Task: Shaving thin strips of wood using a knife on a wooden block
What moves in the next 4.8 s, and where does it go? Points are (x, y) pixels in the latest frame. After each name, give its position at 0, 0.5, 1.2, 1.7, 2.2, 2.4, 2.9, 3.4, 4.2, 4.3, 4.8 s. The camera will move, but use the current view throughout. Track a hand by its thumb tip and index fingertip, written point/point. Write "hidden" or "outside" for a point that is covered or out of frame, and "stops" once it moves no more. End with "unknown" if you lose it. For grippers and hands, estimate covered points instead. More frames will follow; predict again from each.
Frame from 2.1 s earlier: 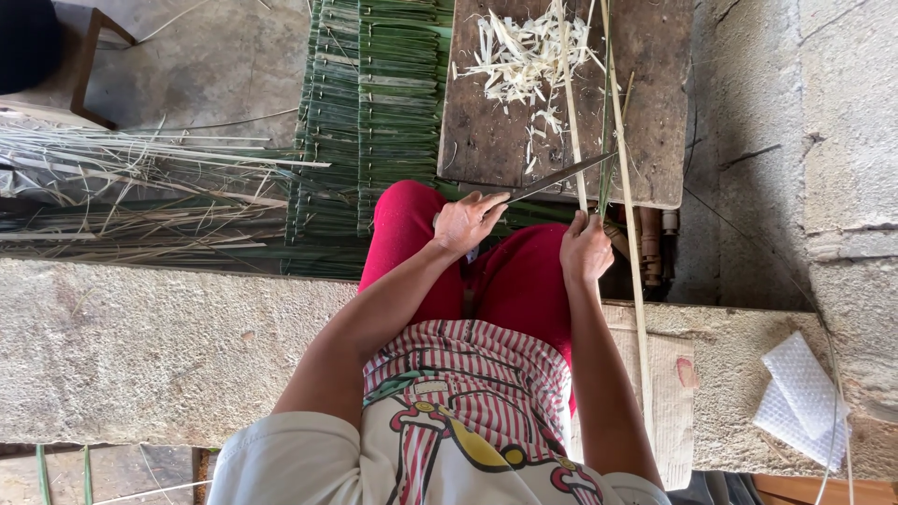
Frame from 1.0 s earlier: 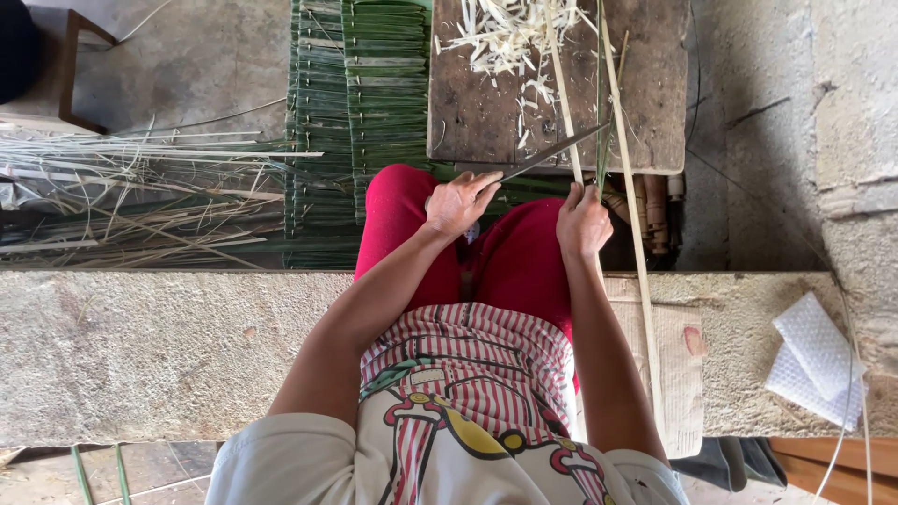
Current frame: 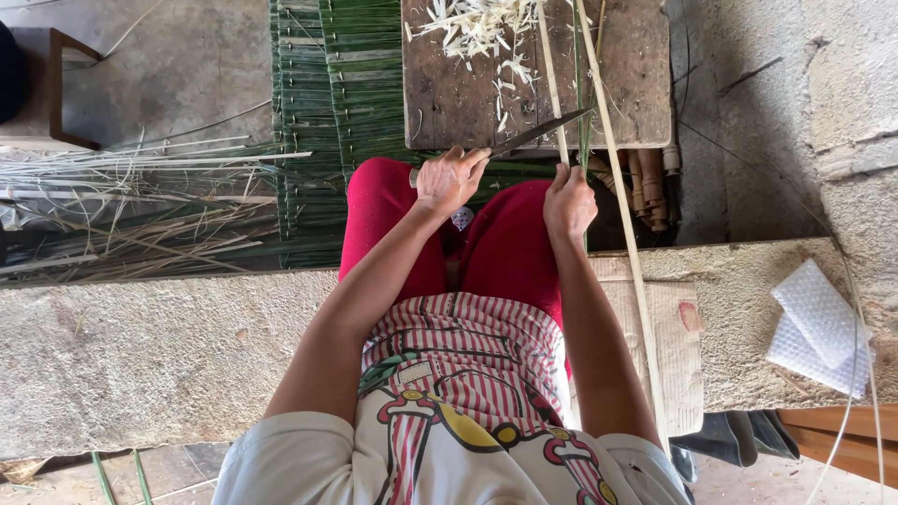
long-bladed knife: (519, 140) (514, 66) (516, 126) (520, 134) (525, 120) (516, 78) (524, 129) (518, 100) (515, 120) (529, 113) (487, 145)
pale thin wood strip: (556, 102) (550, 105) (543, 104) (543, 104) (545, 103) (543, 105) (545, 106) (546, 105) (532, 103) (531, 103) (540, 101)
left hand: (483, 161)/(487, 155) (490, 86)/(491, 77) (485, 152)/(487, 153) (487, 154)/(490, 154) (494, 136)/(494, 137) (490, 95)/(485, 100) (491, 151)/(492, 151) (490, 123)/(490, 129) (491, 146)/(496, 140) (505, 140)/(509, 134) (454, 164)/(460, 164)

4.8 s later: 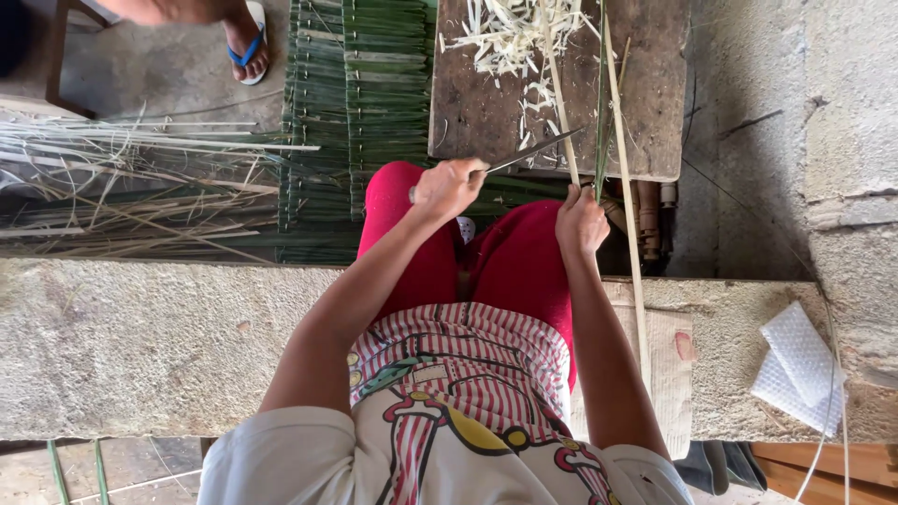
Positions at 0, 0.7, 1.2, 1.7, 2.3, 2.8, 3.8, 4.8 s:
long-bladed knife: (514, 159) (501, 145) (500, 142) (508, 155) (556, 158) (560, 149) (569, 131) (561, 145)
pale thin wood strip: (564, 122) (570, 124) (595, 123) (573, 126) (565, 123) stops
left hand: (480, 173)/(485, 175) (468, 173)/(468, 158) (469, 172)/(469, 156) (471, 179)/(479, 168) (527, 174)/(531, 172) (531, 165)/(532, 164) (543, 146)/(541, 151) (529, 172)/(541, 158)
right hand: (571, 186)/(578, 200) (578, 194)/(577, 197) (600, 182)/(595, 179) (577, 188)/(578, 196) (569, 183)/(574, 194) stops

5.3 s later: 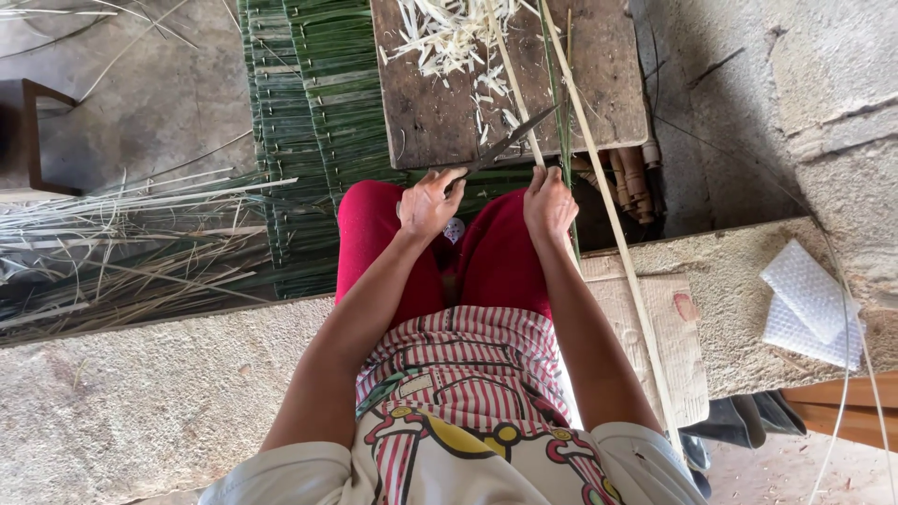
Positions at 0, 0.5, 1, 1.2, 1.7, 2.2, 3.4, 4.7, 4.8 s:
long-bladed knife: (494, 151) (499, 151) (498, 145) (496, 148) (498, 147) (500, 143) (498, 123) (502, 114) (500, 113)
left hand: (460, 184)/(465, 172) (466, 183)/(469, 171) (465, 177)/(472, 158) (466, 179)/(474, 166) (468, 175)/(476, 163) (465, 172)/(474, 162) (476, 139)/(485, 140) (486, 129)/(483, 128) (484, 126)/(485, 118)

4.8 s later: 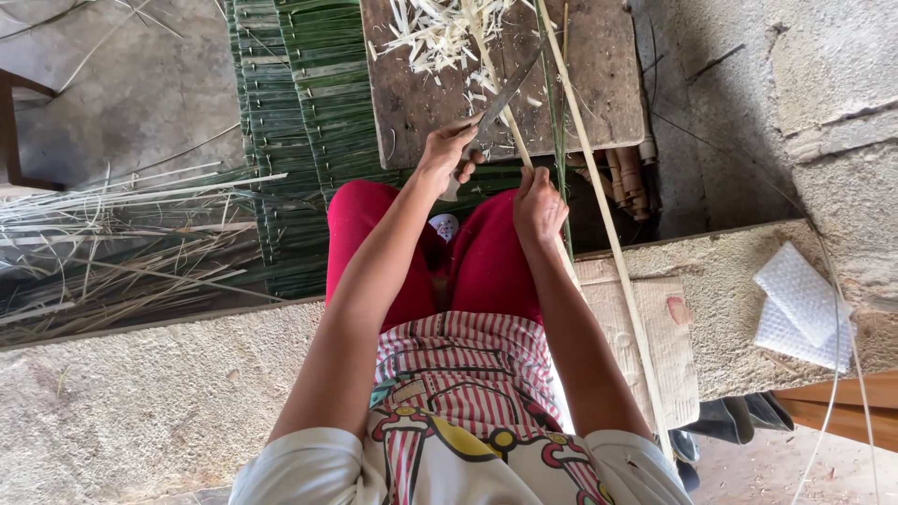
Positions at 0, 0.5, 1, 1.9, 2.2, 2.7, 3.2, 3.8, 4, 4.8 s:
long-bladed knife: (492, 112) (438, 130) (492, 136) (507, 127) (510, 125) (517, 112) (512, 94) (503, 126) (502, 131) (506, 117)
left hand: (476, 126)/(478, 116) (419, 156)/(428, 138) (457, 158)/(472, 153) (476, 155)/(487, 151) (475, 150)/(491, 142) (476, 135)/(496, 125) (478, 113)/(496, 107) (475, 150)/(480, 141) (473, 154)/(477, 147) (476, 133)/(477, 135)

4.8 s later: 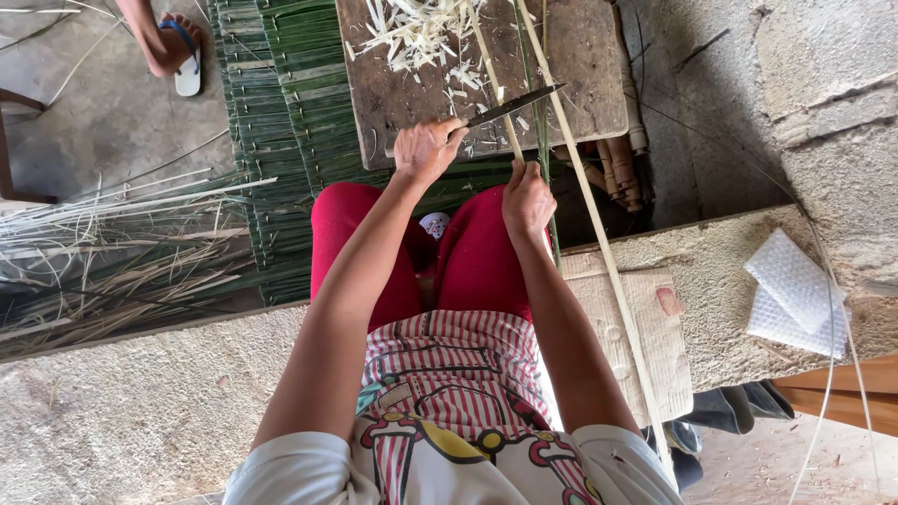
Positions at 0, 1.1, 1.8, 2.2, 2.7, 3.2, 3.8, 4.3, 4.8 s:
long-bladed knife: (491, 114) (484, 119) (476, 125) (481, 155) (480, 152) (472, 89) (481, 102) (436, 139) (476, 145)
left hand: (461, 130)/(462, 133) (456, 138)/(458, 133) (449, 145)/(451, 143) (450, 174)/(453, 169) (453, 172)/(454, 165) (447, 119)/(446, 116) (464, 119)/(462, 128) (413, 156)/(413, 166) (448, 165)/(454, 160)

